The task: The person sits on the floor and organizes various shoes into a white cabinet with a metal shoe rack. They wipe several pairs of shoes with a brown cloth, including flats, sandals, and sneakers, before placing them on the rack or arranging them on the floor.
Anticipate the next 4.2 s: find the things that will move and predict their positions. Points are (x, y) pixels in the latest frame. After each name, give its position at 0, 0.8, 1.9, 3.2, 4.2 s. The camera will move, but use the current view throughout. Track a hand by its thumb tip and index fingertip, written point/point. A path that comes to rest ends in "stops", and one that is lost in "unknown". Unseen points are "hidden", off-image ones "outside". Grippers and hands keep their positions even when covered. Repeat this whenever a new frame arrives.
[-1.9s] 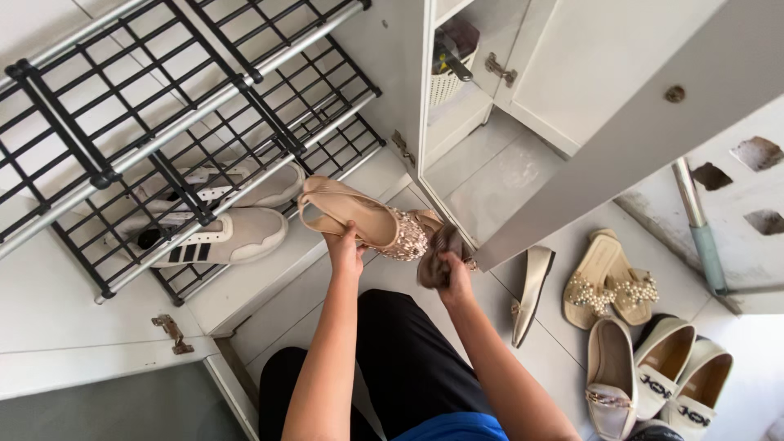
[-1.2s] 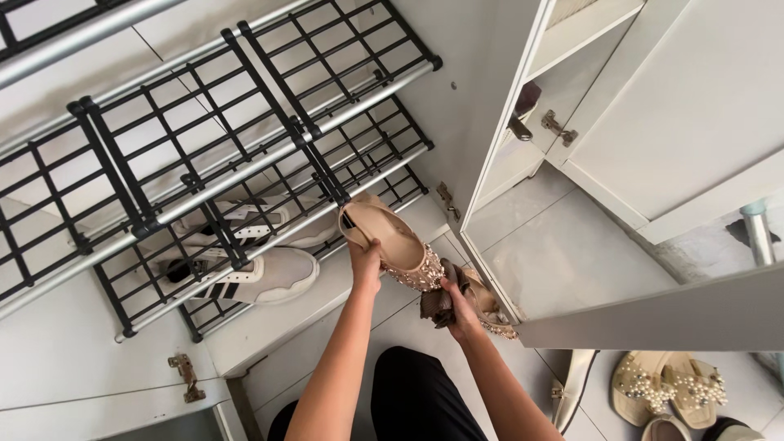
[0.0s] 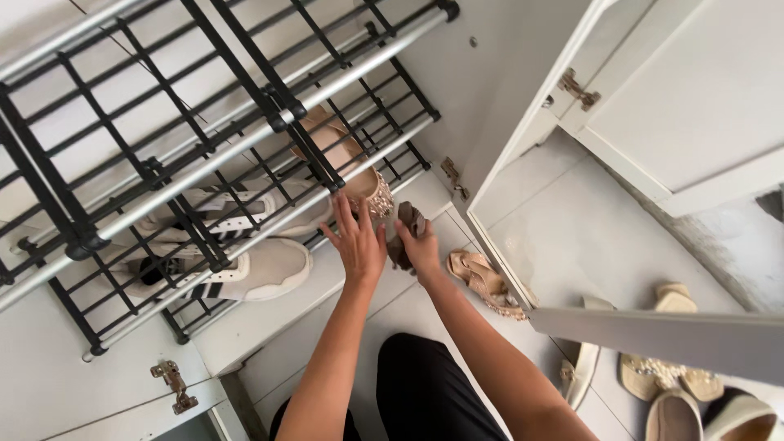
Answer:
beige beaded flat shoe: (343, 165) (339, 165) (339, 165) (348, 166) (370, 163)
beige beaded flat shoe: (485, 284) (482, 288) (437, 225) (392, 135) (415, 138)
brown cloth: (405, 238) (458, 328) stops
left hand: (380, 227)/(363, 201) (461, 268)/(437, 256) (435, 203)/(400, 174) (397, 216)/(373, 189) (402, 227)/(367, 190)
right hand: (396, 223)/(409, 219) (480, 308)/(486, 294) (458, 265)/(463, 262) (420, 178)/(429, 176) (446, 268)/(442, 267)

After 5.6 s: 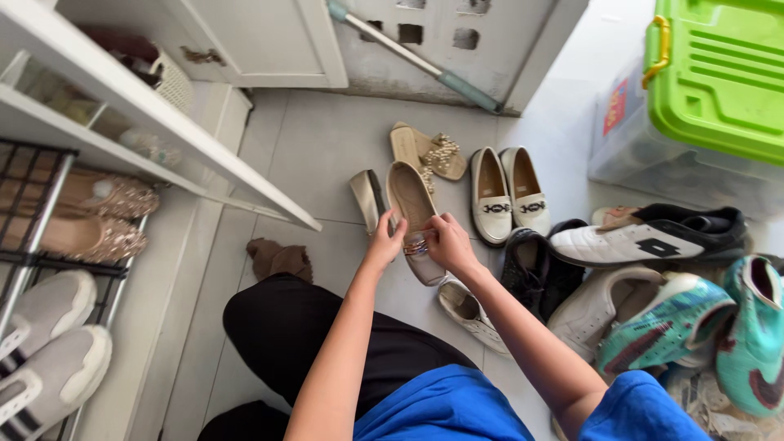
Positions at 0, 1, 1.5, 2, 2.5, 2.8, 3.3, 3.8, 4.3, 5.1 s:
brown cloth: (279, 260) (295, 256) (287, 263) (261, 239) (256, 252) (235, 200) (220, 234) (237, 241) (230, 232) hidden
cream loafer with gold chain: (416, 223) (207, 285) (178, 283) (201, 267) (209, 266) (208, 272) (205, 280) (188, 281) (205, 301) outside
left hand: (407, 223)/(394, 208) (209, 288)/(201, 285) (186, 290)/(168, 290) (210, 269)/(202, 267) (217, 266)/(215, 261) (209, 269)/(208, 259) (175, 269)/(217, 255) (164, 261)/(182, 264) (199, 272)/(205, 273) outside
right hand: (430, 236)/(428, 231) (292, 282)/(281, 246) (297, 266)/(289, 255) (251, 219)/(256, 225) (228, 232)/(225, 230) (219, 171)/(207, 177) (211, 219)/(216, 209) (234, 264)/(220, 251) (223, 211)/(204, 208) (37, 247)/(32, 221)

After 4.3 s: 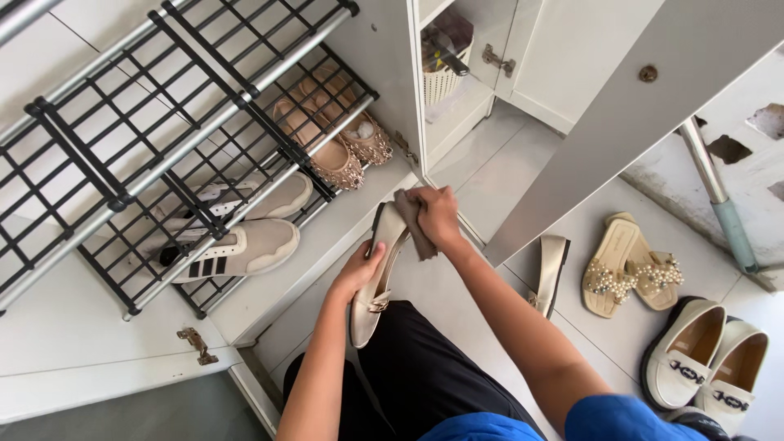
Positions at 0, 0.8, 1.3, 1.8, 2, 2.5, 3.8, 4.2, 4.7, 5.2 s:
brown cloth: (416, 223) hidden hidden hidden (443, 269) (443, 269) (421, 262) (403, 256) (411, 206) (421, 179)
cream loafer with gold chain: (377, 272) (262, 108) hidden outside outside stops
cream loafer with gold chain: (549, 274) (549, 274) (549, 274) (549, 274) (549, 274) (539, 265) (351, 248) (383, 213) (395, 255) (384, 256)
left hand: (382, 243)/(372, 241) (147, 71)/(289, 32) outside outside outside (478, 292)/(465, 285) (318, 247)/(364, 249) (368, 222)/(398, 234) (399, 237)/(394, 223) (381, 255)/(380, 231)
right hand: (424, 204)/(412, 193) (374, 190)/(364, 162) outside outside (322, 36)/(323, 25) (514, 307)/(541, 302) (434, 277)/(438, 275) (376, 280)/(381, 255) (393, 206)/(398, 182) (415, 175)/(427, 160)

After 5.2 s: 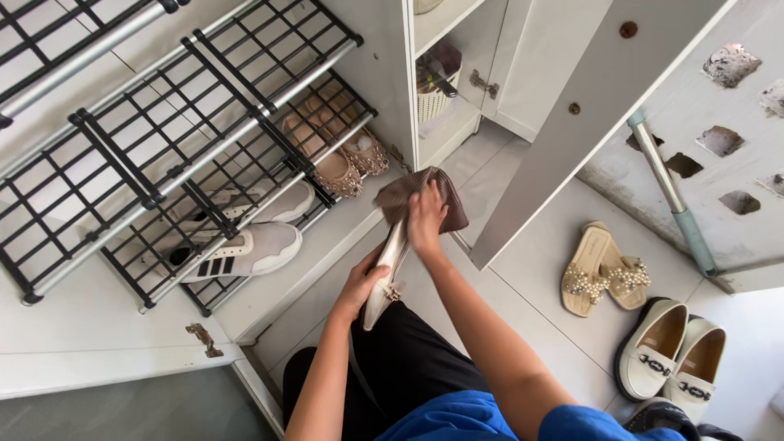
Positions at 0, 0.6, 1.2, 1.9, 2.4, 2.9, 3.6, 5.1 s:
brown cloth: (423, 201) (422, 195) (407, 236) (446, 202) (412, 272) (426, 275) hidden hidden
cream loafer with gold chain: (388, 269) (407, 261) (391, 264) (381, 235) (387, 227) (399, 262) (381, 208) outside
left hand: (386, 269)/(384, 247) (391, 255)/(390, 242) (384, 230)/(396, 226) (366, 211)/(369, 216) (379, 224)/(379, 227) (393, 251)/(400, 252) (371, 193)/(364, 182) (333, 35)/outside
right hand: (417, 197)/(427, 184) (418, 200)/(423, 190) (397, 254)/(400, 246) (448, 227)/(452, 213) (425, 294)/(413, 275) (422, 243)/(414, 228) (422, 274)/(414, 248) (325, 41)/(328, 35)

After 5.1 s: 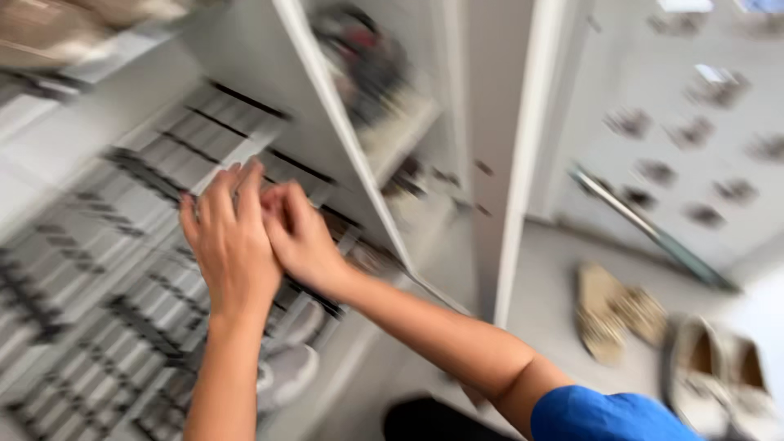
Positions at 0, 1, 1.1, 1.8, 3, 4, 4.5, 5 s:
brown cloth: hidden (475, 353) (475, 353) (465, 351) (403, 343) (403, 311) (440, 326) (432, 350)
beige pearl slide sandal: (600, 312) (594, 306) (590, 320) (415, 366) (380, 367) (428, 374) (392, 353) (383, 327)
left hand: (271, 211)/(253, 178) (525, 398)/(514, 389) (528, 392)/(509, 375) (358, 386)/(356, 378) (342, 368)/(346, 365) (372, 374)/(409, 366) (374, 355)/(387, 340) (399, 331)/(371, 319)
right hand: (268, 212)/(271, 204) (590, 327)/(592, 314) (573, 325)/(583, 318) (471, 359)/(476, 356) (412, 368)/(397, 359) (411, 303)/(411, 294) (443, 314)/(440, 304) (426, 377)/(431, 361)

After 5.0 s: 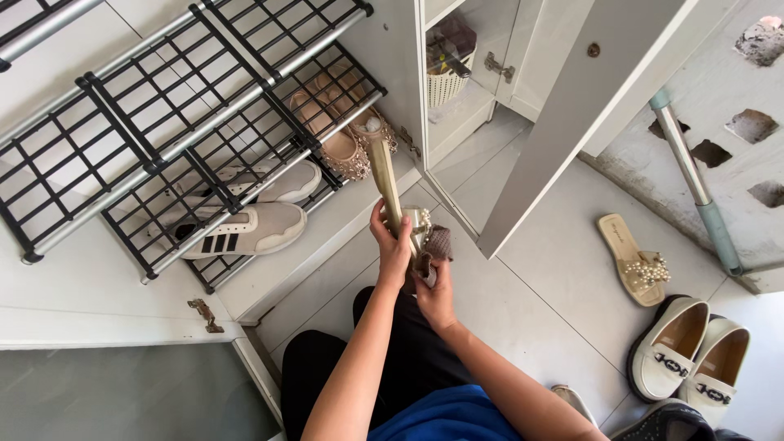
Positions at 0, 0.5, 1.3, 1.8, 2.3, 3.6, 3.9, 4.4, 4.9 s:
brown cloth: (431, 249) (445, 212) (409, 242) (391, 201) (438, 239) (456, 262) (391, 205) (436, 241) (438, 295)
beige pearl slide sandal: (394, 206) (391, 211) (400, 222) (402, 262) (372, 226) (387, 231) (393, 244) (414, 247) (405, 234)
left hand: (407, 219)/(382, 202) (388, 219)/(384, 200) (386, 225)/(386, 204) (366, 215)/(389, 206) (306, 204)/(343, 180) (368, 199)/(346, 192) (382, 199)/(356, 195) (411, 210)/(389, 207) (376, 200)/(374, 209)
right hand: (416, 271)/(426, 259) (437, 242)/(435, 218) (406, 255)/(403, 240) (377, 229)/(373, 194) (447, 213)/(431, 215) (465, 267)/(471, 248) (402, 228)/(394, 207) (424, 242)/(426, 240) (454, 247)/(436, 244)

